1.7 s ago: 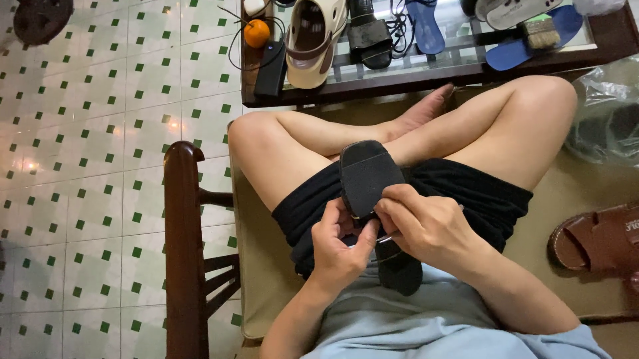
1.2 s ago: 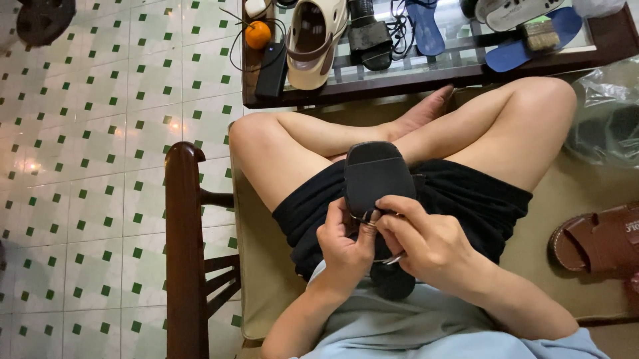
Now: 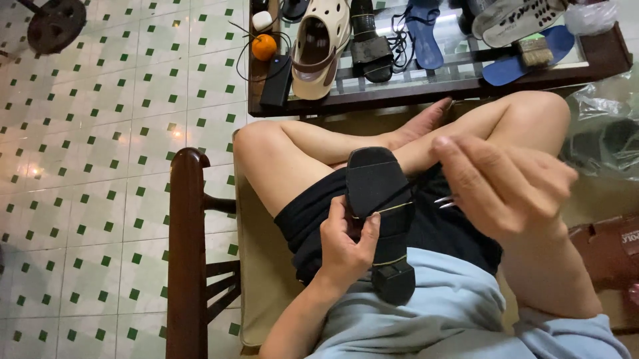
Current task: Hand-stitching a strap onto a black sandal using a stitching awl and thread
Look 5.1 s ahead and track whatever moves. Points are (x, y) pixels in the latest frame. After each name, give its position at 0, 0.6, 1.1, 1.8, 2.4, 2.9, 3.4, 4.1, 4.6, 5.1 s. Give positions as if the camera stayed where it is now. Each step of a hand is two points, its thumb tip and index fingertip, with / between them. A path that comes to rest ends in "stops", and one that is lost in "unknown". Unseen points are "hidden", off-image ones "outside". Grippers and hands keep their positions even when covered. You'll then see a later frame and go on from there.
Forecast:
black sandal: (384, 221) (380, 221) (367, 207) (394, 220) (399, 225) (402, 224) (406, 228) (404, 237) (395, 245) (399, 244)
thin black strap cord: (409, 186) (491, 166) (464, 287) (455, 283) (459, 284) (458, 282) (460, 283) stops
left hand: (378, 216)/(364, 212) (369, 211)/(362, 199) (353, 208)/(345, 187) (376, 220)/(360, 184) (379, 220)/(387, 217) (366, 220)/(357, 197) (382, 219)/(381, 226) (379, 226)/(382, 232) (364, 227)/(366, 228) (377, 247)/(370, 235)

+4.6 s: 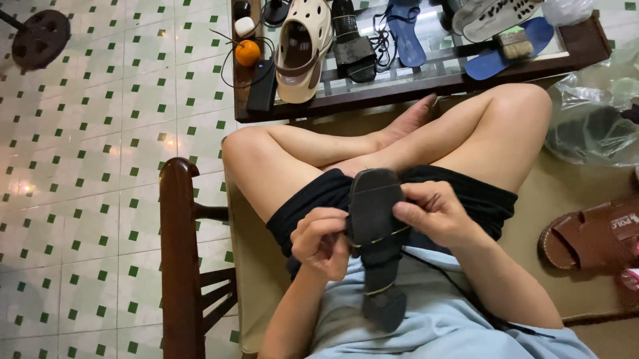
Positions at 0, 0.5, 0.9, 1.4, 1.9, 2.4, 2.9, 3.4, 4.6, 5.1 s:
black sandal: (379, 244) (382, 243) (383, 244) (373, 237) (387, 246) (388, 244) (370, 220) (368, 216) (373, 222) (372, 220)
metal tweezers: hidden hidden hidden hidden hidden hidden hidden (392, 264) (406, 254) (394, 240)
thin black strap cord: (447, 278) (445, 277) (448, 275) (447, 276) (459, 285) (462, 280) hidden hidden hidden hidden
left hand: (347, 228)/(349, 229) (359, 248)/(352, 237) (358, 231)/(366, 226) (366, 240)/(354, 207) (379, 249)/(365, 210) (375, 246)/(358, 207) (373, 228)/(354, 199) (366, 222)/(354, 182) (366, 228)/(358, 188) (364, 228)/(357, 188)
right hand: (396, 204)/(381, 202) (396, 206)/(382, 210) (397, 209)/(386, 214) (425, 201)/(410, 196) (421, 242)/(413, 235) (420, 233)/(418, 216) (389, 224)/(389, 206) (387, 227)/(379, 220) (391, 223)/(380, 216) (384, 211)/(379, 214)

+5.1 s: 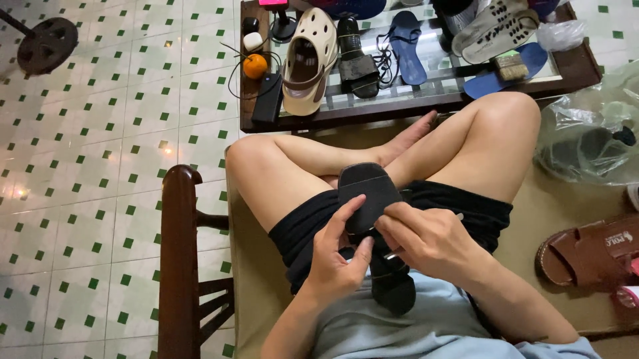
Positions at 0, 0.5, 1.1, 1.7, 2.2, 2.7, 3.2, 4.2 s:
black sandal: (377, 231) (374, 236) (376, 239) (375, 237) (363, 226) (359, 213) (372, 233) (398, 244)
metal tweezers: (399, 251) (404, 262) (417, 247) (427, 217) hidden hidden hidden hidden
thin black strap cord: hidden (365, 232) (372, 235) (389, 208) (366, 213) (435, 282) (438, 285) (448, 293)
left hand: (370, 239)/(364, 200) (369, 230)/(358, 203) (371, 231)/(359, 205) (369, 231)/(363, 220) (352, 218)/(345, 199) (343, 221)/(338, 194) (352, 243)/(360, 209) (371, 250)/(370, 242)
right hand: (389, 223)/(385, 226) (395, 236)/(389, 242) (386, 233)/(372, 222) (415, 177)/(405, 163) unknown

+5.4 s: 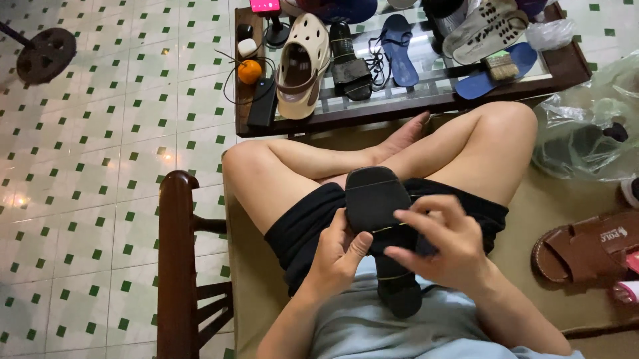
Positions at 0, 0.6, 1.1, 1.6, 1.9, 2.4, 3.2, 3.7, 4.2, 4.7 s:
black sandal: (387, 236) (385, 229) (384, 233) (382, 238) (382, 235) (379, 234) (367, 232) (365, 235) stops
metal tweezers: hidden (397, 274) (433, 272) (410, 262) (425, 242) (409, 259) (436, 213) (394, 236) (386, 236) (385, 214)
thin black strap cord: hidden hidden hidden hidden hidden (373, 233) (352, 231) (351, 233) (356, 234) (360, 219)
left hand: (370, 234)/(366, 227) (376, 235)/(371, 215) (380, 242)/(370, 218) (378, 243)/(366, 223) (376, 245)/(366, 225) (372, 233)/(359, 215) (359, 225)/(347, 216) (358, 229)/(343, 223) (362, 232)/(346, 224) (365, 233)/(352, 225)
right hand: (389, 250)/(400, 213) (394, 232)/(394, 241) (392, 252)/(389, 252) (405, 228)/(386, 230) (387, 227)/(392, 223) (387, 235)/(383, 235) (421, 224)/(418, 227) (410, 247)/(402, 228) (412, 246)/(394, 227) (423, 228)/(398, 207)

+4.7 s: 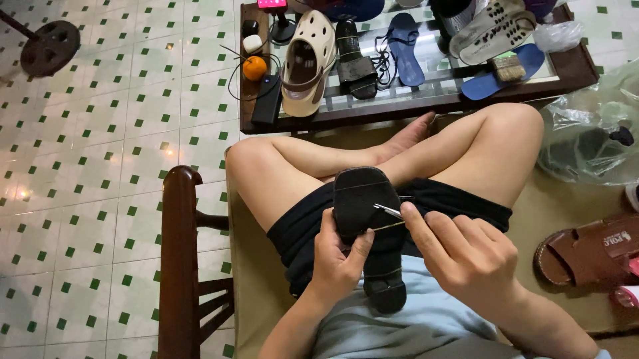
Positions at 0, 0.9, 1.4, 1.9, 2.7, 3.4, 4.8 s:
metal tweezers: (392, 211) (409, 222) (417, 198) (473, 168) (399, 222) (414, 176) hidden
thin black strap cord: (365, 216) (374, 204) (378, 205) (360, 162) (361, 163) (372, 153) (416, 148)
left hand: (370, 231)/(357, 223) (367, 224)/(357, 215) (364, 223)/(354, 208) (356, 220)/(345, 217) (360, 224)/(347, 217) stops
right hand: (430, 227)/(406, 205) (425, 235)/(420, 214) (451, 213)/(432, 196) (483, 176)/(477, 161) (411, 235)/(410, 215) (429, 187)/(428, 169) (469, 171)/(468, 155)

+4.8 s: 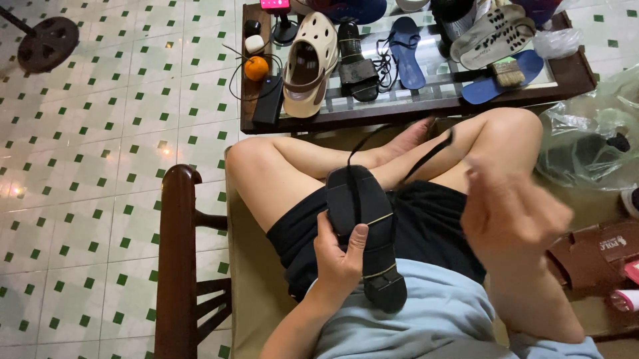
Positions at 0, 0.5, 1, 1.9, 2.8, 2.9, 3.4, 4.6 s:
black sandal: (367, 233) (360, 224) (343, 206) (358, 218) (363, 218) (363, 217) (361, 218) (363, 227)
metal tweezers: hidden hidden hidden (379, 226) (399, 234) (387, 241) (371, 241) (400, 227)
thin black strap cord: (419, 150) (503, 259) (458, 280) hidden hidden hidden (423, 271) (363, 231)
left hand: (362, 225)/(350, 218) (355, 220)/(336, 197) (341, 216)/(327, 202) (349, 225)/(339, 209) (361, 225)/(344, 204) (362, 226)/(344, 205) (366, 231)/(339, 205) (368, 230)/(338, 214)

